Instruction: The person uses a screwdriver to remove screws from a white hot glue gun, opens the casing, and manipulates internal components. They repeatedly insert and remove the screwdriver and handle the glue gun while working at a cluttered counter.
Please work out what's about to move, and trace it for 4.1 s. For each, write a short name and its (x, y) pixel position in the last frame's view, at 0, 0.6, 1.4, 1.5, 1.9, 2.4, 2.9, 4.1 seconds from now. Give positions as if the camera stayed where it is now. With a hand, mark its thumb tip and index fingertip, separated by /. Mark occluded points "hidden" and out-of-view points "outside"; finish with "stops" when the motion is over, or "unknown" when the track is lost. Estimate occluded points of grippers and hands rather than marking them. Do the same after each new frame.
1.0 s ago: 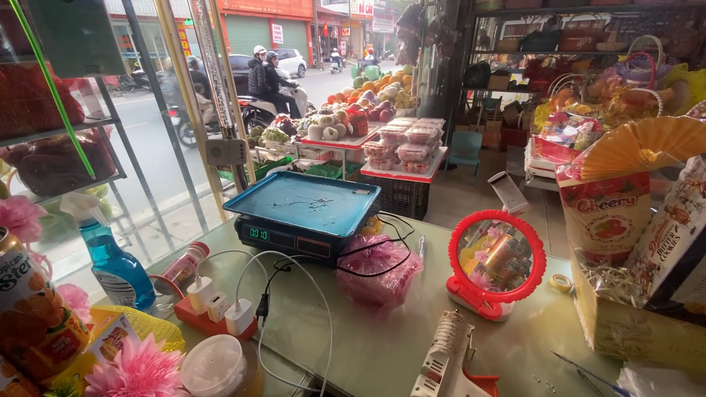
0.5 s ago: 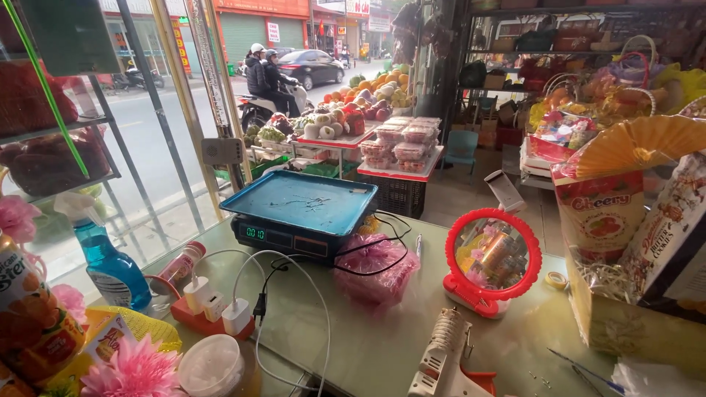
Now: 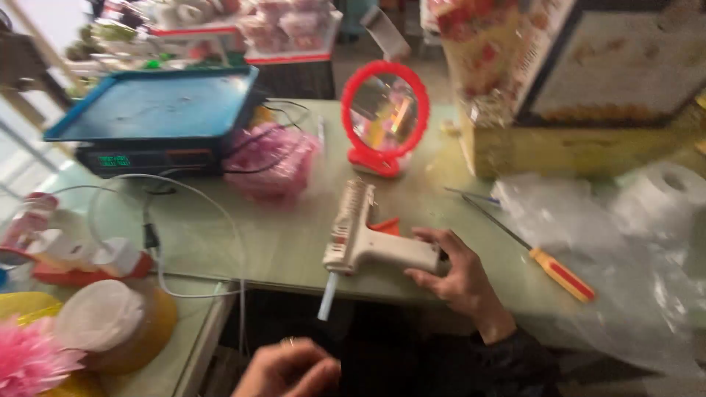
white hot glue gun: (370, 243) (391, 236) (385, 230) (386, 229) (383, 227) (383, 227) (387, 234) (379, 232)
left hand: (338, 365)/(333, 377) (414, 269)/(416, 236) (401, 261)/(406, 223) (401, 259)/(406, 221) (400, 258)/(405, 219) (400, 260)/(407, 220) (406, 261)/(409, 230) (390, 258)/(400, 227)
right hand: (408, 276)/(414, 234) (424, 275)/(450, 227) (447, 260)/(451, 247) (447, 260)/(450, 247) (448, 260)/(452, 248) (445, 260)/(447, 250) (441, 264)/(447, 245) (447, 245)/(435, 279)

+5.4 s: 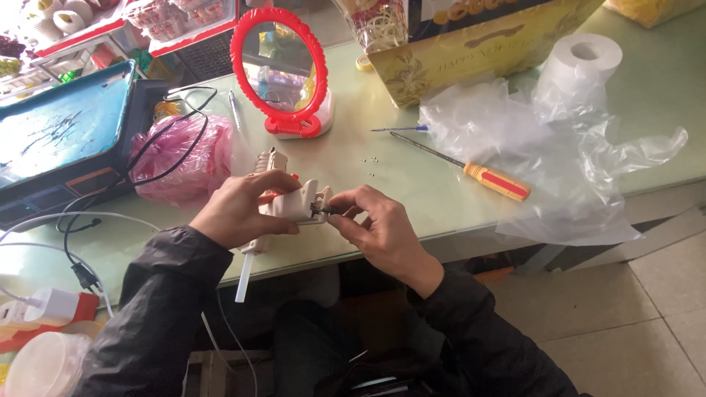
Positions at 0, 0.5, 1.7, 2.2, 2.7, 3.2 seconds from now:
white hot glue gun: (282, 203) (278, 204) (276, 205) (292, 210) (300, 217) (296, 216)
left hand: (299, 231)/(296, 188) (295, 230)/(293, 189) (296, 233)/(296, 191) (311, 239)/(309, 196) (275, 218)/(266, 189) (300, 373)/(284, 350)
right hand: (329, 218)/(331, 202) (324, 218)/(326, 202) (328, 221)/(330, 204) (363, 218)/(365, 203) (377, 232)/(379, 246) (416, 302)/(421, 305)

